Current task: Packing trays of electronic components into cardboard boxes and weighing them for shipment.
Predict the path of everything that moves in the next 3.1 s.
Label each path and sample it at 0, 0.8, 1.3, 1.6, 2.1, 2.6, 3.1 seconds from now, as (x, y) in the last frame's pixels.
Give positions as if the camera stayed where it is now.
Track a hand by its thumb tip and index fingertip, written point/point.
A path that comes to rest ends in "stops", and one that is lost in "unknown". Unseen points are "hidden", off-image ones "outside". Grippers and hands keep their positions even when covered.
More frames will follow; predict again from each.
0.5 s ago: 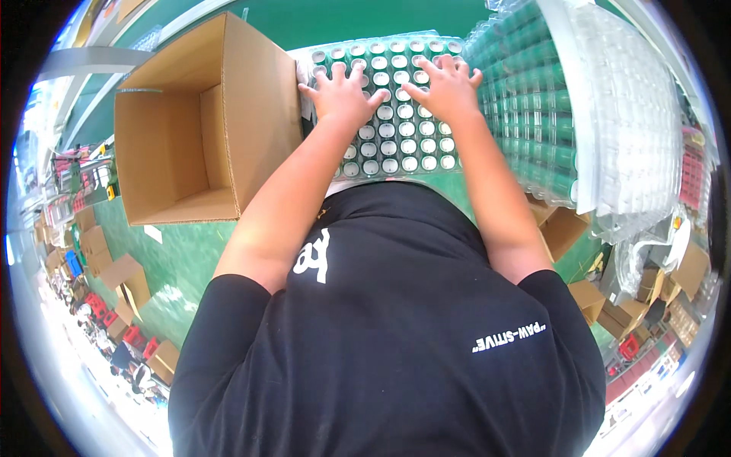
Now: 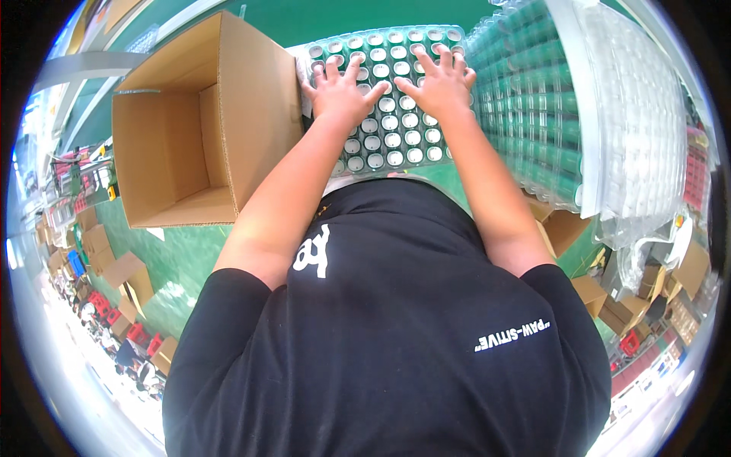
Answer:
left hand: (385, 88)/(355, 57) (382, 108)/(355, 74) (383, 117)/(358, 84) (385, 116)/(360, 84) (384, 113)/(357, 82) (385, 119)/(355, 83) (384, 132)/(359, 98)
right hand: (401, 81)/(419, 49) (403, 101)/(422, 68) (406, 112)/(421, 79) (404, 109)/(420, 75) (402, 105)/(421, 74) (407, 110)/(424, 78) (410, 124)/(425, 94)

